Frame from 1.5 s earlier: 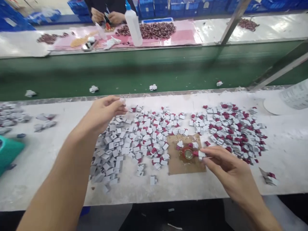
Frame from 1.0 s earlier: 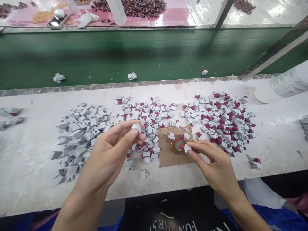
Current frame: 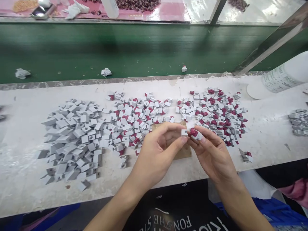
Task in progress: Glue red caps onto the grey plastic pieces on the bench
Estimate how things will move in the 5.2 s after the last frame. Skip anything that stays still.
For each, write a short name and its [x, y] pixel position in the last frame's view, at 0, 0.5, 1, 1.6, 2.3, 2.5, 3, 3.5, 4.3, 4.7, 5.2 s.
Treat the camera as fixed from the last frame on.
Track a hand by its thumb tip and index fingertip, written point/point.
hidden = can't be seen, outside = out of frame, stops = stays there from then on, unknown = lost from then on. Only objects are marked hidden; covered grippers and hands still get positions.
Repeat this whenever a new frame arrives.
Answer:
grey plastic piece with red cap: [196, 134] [191, 134] [147, 88] [157, 66] [90, 75] stops
small grey plastic piece: [184, 133] [185, 130] [143, 84] [123, 81] [89, 76] stops
grey plastic piece with red cap: [184, 69] [184, 69] [168, 67] [175, 63] [170, 143] [169, 160] [194, 152] [188, 154] [177, 147] [178, 148] [191, 142]
small grey plastic piece: hidden hidden hidden hidden hidden hidden hidden hidden [157, 172] [162, 168] [177, 141]
left hand: [191, 136]/[190, 131] [190, 136]/[189, 133] [150, 90]/[149, 87] [159, 68]/[157, 67] [173, 137]/[177, 136] [170, 154]/[176, 152] [109, 140]/[112, 130] [93, 131]/[99, 125] [153, 175]/[164, 169] [162, 168]/[165, 164] [184, 143]/[184, 138]
right hand: [198, 135]/[193, 129] [190, 136]/[188, 131] [169, 74]/[165, 69] [175, 67]/[172, 67] [184, 141]/[180, 132] [175, 159]/[173, 153] [197, 153]/[196, 148] [191, 152]/[189, 149] [185, 147]/[178, 147] [185, 147]/[177, 146] [192, 141]/[190, 135]

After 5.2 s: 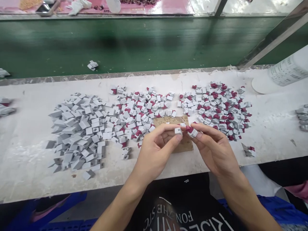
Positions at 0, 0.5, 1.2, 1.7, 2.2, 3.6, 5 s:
grey plastic piece with red cap: [192, 132] [183, 140] [158, 75] [165, 68] [46, 67] stops
small grey plastic piece: [178, 131] [177, 139] hidden hidden [42, 68] stops
grey plastic piece with red cap: hidden hidden hidden hidden hidden [196, 138] [181, 137]
small grey plastic piece: hidden hidden hidden hidden hidden [130, 126] [173, 164]
left hand: [185, 133]/[184, 129] [183, 138]/[188, 135] [158, 71]/[159, 68] [168, 60]/[164, 61] [106, 115]/[111, 110] [127, 126]/[129, 120] [169, 168]/[175, 165]
right hand: [192, 132]/[191, 127] [188, 137]/[183, 132] [206, 107]/[201, 102] [192, 84]/[193, 86] unknown

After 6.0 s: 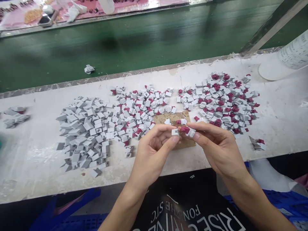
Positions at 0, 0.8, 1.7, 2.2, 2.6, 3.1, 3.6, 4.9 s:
grey plastic piece with red cap: [188, 131] [179, 135] [172, 61] [63, 74] stops
small grey plastic piece: [175, 132] [173, 134] [110, 102] [61, 77] stops
grey plastic piece with red cap: hidden hidden hidden hidden hidden [186, 128] [197, 143] [180, 135]
left hand: [182, 133]/[179, 130] [182, 130]/[183, 129] [169, 62]/[169, 58] [165, 86]/[165, 80] [141, 137]/[145, 129] [100, 136]/[110, 129] [108, 134]/[112, 134] [166, 138]/[164, 133]
right hand: [192, 132]/[189, 125] [187, 129]/[179, 123] [187, 89]/[181, 90] [195, 86]/[187, 84] [185, 92]/[183, 92] [197, 128]/[197, 126] [195, 142]/[200, 136] [183, 135]/[177, 130]

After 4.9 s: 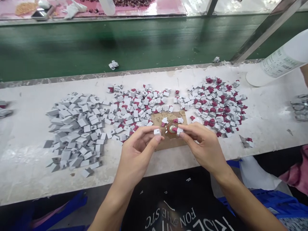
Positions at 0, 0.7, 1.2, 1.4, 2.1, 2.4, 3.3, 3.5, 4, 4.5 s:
grey plastic piece with red cap: [178, 130] [185, 128] [181, 129] [176, 115] [165, 56] [160, 56] [130, 57] stops
small grey plastic piece: [157, 132] [174, 127] [175, 128] [171, 112] hidden hidden [126, 59] stops
grey plastic piece with red cap: [217, 60] [217, 60] [217, 60] [217, 60] [185, 56] [186, 54] [191, 146] [195, 144] stops
left hand: [164, 133]/[161, 129] [180, 129]/[178, 125] [178, 132]/[179, 128] [173, 118]/[176, 117] [163, 64]/[164, 61] [168, 65]/[171, 60] [124, 163]/[126, 157] [112, 169]/[113, 161] [138, 166]/[139, 159] [106, 159]/[107, 151]
right hand: [179, 132]/[174, 127] [187, 128]/[183, 123] [181, 130]/[176, 126] [179, 114]/[171, 110] [181, 57]/[179, 55] [187, 56]/[187, 55] [193, 150]/[192, 147] [200, 150]/[198, 145] stops

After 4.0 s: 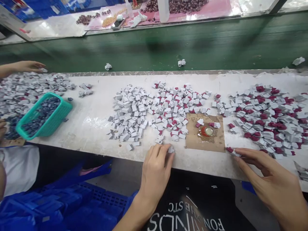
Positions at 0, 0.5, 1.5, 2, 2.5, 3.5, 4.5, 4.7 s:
grey plastic piece with red cap: [233, 151] [232, 152] [230, 134] [226, 128] [225, 134] [230, 125] [198, 74] [188, 62]
small grey plastic piece: hidden hidden [173, 129] [194, 130] [214, 132] [211, 125] [193, 76] [183, 63]
grey plastic piece with red cap: [298, 61] [298, 61] [298, 61] [298, 61] [298, 61] [298, 61] [298, 61] [206, 54]
left hand: [170, 153]/[172, 147] [150, 139]/[151, 132] [182, 134]/[173, 127] [199, 134]/[195, 129] [219, 136]/[214, 133] [215, 129]/[212, 126] [200, 80]/[197, 79] [186, 67]/[185, 64]
right hand: [237, 159]/[236, 153] [236, 158]/[235, 153] [230, 136]/[228, 134] [228, 128]/[224, 127] [222, 141]/[224, 136] [228, 132]/[229, 127] [213, 76]/[204, 73] [203, 60]/[199, 58]

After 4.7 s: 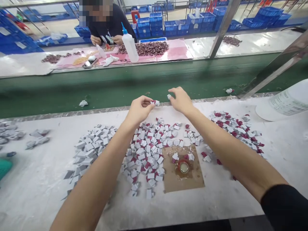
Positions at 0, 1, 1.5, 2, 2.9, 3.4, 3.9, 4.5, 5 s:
grey plastic piece with red cap: [156, 103] [136, 111] stops
small grey plastic piece: [152, 103] [134, 112] stops
grey plastic piece with red cap: [169, 97] [180, 134] [198, 177] [198, 175] [192, 173] [198, 171] [193, 173] [162, 141] [160, 98]
small grey plastic piece: hidden hidden hidden hidden [157, 171] [173, 168] [183, 170] [160, 141] hidden
grey plastic piece with red cap: [229, 91] [229, 91] [229, 91] [229, 91] [229, 91] [229, 91] [229, 91] [229, 91] [171, 92]
left hand: [156, 106]/[154, 104] [180, 136]/[182, 134] [113, 160]/[112, 155] [119, 158]/[113, 161] [157, 174]/[161, 164] [180, 173]/[176, 167] [191, 174]/[189, 168] [167, 143]/[165, 138] [160, 101]/[159, 99]
right hand: [170, 98]/[167, 96] [179, 138]/[180, 133] [199, 181]/[197, 174] [200, 177]/[198, 173] [196, 174]/[191, 173] [200, 172]/[195, 164] [195, 172]/[191, 166] [175, 130]/[168, 125] [163, 92]/[164, 91]

